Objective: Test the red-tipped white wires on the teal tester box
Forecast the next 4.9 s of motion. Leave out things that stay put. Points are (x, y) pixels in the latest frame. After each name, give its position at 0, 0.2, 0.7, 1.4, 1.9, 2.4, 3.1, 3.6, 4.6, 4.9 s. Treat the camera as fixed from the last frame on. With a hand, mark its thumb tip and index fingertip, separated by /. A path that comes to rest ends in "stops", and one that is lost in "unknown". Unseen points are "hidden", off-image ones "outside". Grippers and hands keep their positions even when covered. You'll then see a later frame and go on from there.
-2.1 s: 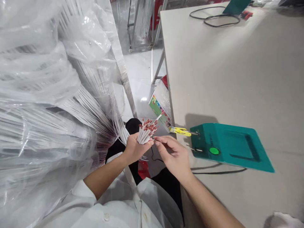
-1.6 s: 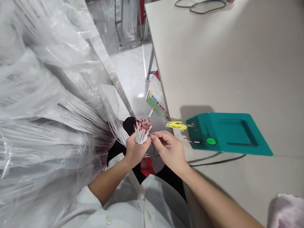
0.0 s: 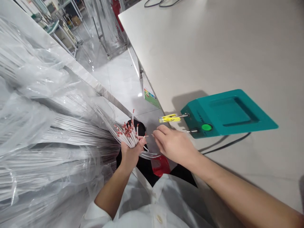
bundle of red-tipped white wires: (130, 136) (132, 137) (149, 145) (139, 141) (133, 136) (132, 136) (129, 138) (131, 138) (133, 133) (132, 134)
left hand: (145, 138)/(145, 140) (146, 140)/(145, 142) (152, 151)/(152, 149) (149, 145)/(148, 146) (148, 142)/(147, 145) (147, 140)/(145, 143) (144, 144)/(144, 145) (146, 144)/(146, 147) (150, 136)/(149, 137) (150, 137)/(149, 138)
right hand: (156, 136)/(155, 138) (155, 134)/(148, 132) (159, 142)/(156, 147) (151, 141)/(150, 144) (154, 144)/(149, 144) (157, 133)/(150, 131) (148, 140)/(148, 144) (146, 141)/(146, 144) (150, 132)/(149, 134) (153, 133)/(151, 139)

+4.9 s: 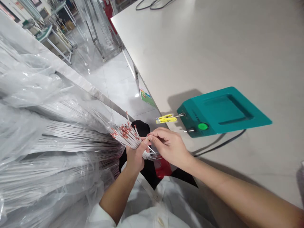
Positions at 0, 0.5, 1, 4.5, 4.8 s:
bundle of red-tipped white wires: (129, 137) (132, 140) (135, 140) (134, 135) (123, 130)
left hand: (147, 139)/(147, 140) (146, 143)/(148, 144) (150, 148)/(150, 149) (152, 139)/(149, 143) (140, 132)/(140, 135)
right hand: (151, 135)/(148, 141) (157, 146)/(154, 148) (151, 144)/(152, 147) (148, 139)/(147, 140) (152, 136)/(151, 141)

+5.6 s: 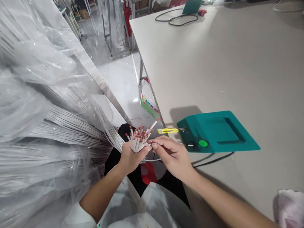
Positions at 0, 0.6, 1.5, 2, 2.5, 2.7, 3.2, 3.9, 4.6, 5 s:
bundle of red-tipped white wires: (138, 141) (134, 139) (132, 141) (139, 148) (129, 141) (131, 141) (128, 140) (135, 143) (141, 133) (144, 127)
left hand: (151, 147)/(150, 146) (147, 144)/(147, 148) (147, 145)/(148, 148) (155, 154)/(150, 157) (148, 149)/(145, 149) (149, 147)/(148, 149) (145, 144)/(145, 147) (150, 148)/(150, 153) (152, 139)/(151, 130) (157, 135)/(155, 127)
right hand: (154, 145)/(149, 144) (153, 144)/(149, 145) (154, 148)/(151, 153) (155, 151)/(152, 155) (151, 146)/(146, 146) (156, 145)/(149, 147) (158, 149)/(153, 152) (156, 146)/(151, 149) (178, 132)/(171, 124) (172, 128)/(174, 132)

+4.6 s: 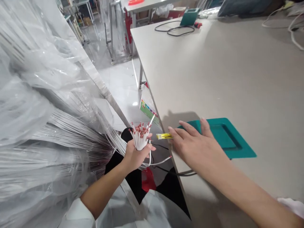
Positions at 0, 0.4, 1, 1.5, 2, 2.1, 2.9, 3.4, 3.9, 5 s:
bundle of red-tipped white wires: (140, 138) (143, 132) (148, 134) (142, 137) (137, 145) (138, 147) (136, 142) stops
left hand: (151, 144)/(150, 135) (156, 140)/(154, 132) (159, 143)/(157, 135) (153, 144)/(150, 136) (147, 154)/(146, 156) (146, 156)/(147, 159) (147, 154)/(146, 154) (147, 148)/(148, 148) (146, 147)/(145, 151) (146, 148)/(145, 153)
right hand: (176, 137)/(169, 129) (170, 133)/(173, 137) (170, 137)/(170, 132) (165, 145)/(164, 128) (149, 149)/(146, 149) (149, 149)/(147, 150) (148, 149)/(148, 151) (151, 149)/(147, 148) (152, 148)/(146, 146) (159, 146)/(154, 145)

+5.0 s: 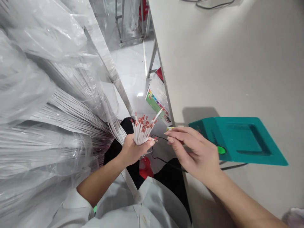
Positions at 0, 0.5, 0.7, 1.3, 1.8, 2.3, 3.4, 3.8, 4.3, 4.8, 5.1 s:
bundle of red-tipped white wires: (142, 132) (141, 137) (137, 135) (142, 135) (142, 133) (143, 134) (140, 135) (148, 135) (153, 124) (152, 120) (155, 123)
left hand: (154, 141)/(152, 145) (158, 150)/(151, 149) (155, 148)/(151, 148) (158, 144)/(158, 145) (155, 140)/(155, 142) (156, 140)/(155, 144) (155, 143)/(153, 149) (157, 145)/(155, 146) (165, 137)/(167, 128) (169, 133)/(165, 123) (170, 134)/(167, 124)
right hand: (171, 141)/(166, 138) (158, 147)/(156, 148) (156, 145)/(153, 145) (163, 142)/(158, 141) (169, 142)/(162, 138) (161, 139)/(159, 141) (158, 144)/(155, 141) (169, 145)/(168, 147) (191, 131)/(188, 133) (190, 127)/(189, 133) (189, 128)/(188, 133)

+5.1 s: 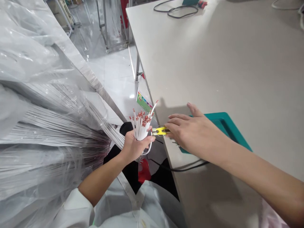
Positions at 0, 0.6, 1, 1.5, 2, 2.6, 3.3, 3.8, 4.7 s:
bundle of red-tipped white wires: (141, 128) (136, 130) (126, 134) (127, 139) (132, 140) (130, 140) (133, 136) (131, 139) (125, 142)
left hand: (155, 138)/(152, 128) (150, 140)/(147, 131) (142, 143)/(141, 144) (142, 148)/(141, 147) (144, 152)/(143, 145) (142, 147)/(143, 143) (141, 147)/(137, 154) (142, 149)/(140, 152) (140, 148)/(142, 153)
right hand: (171, 130)/(171, 135) (161, 142)/(161, 128) (146, 149)/(141, 144) (147, 149)/(143, 148) (140, 147)/(137, 150) (145, 146)/(142, 149) (149, 152)/(144, 157) (145, 147)/(142, 139) (145, 146)/(141, 148)

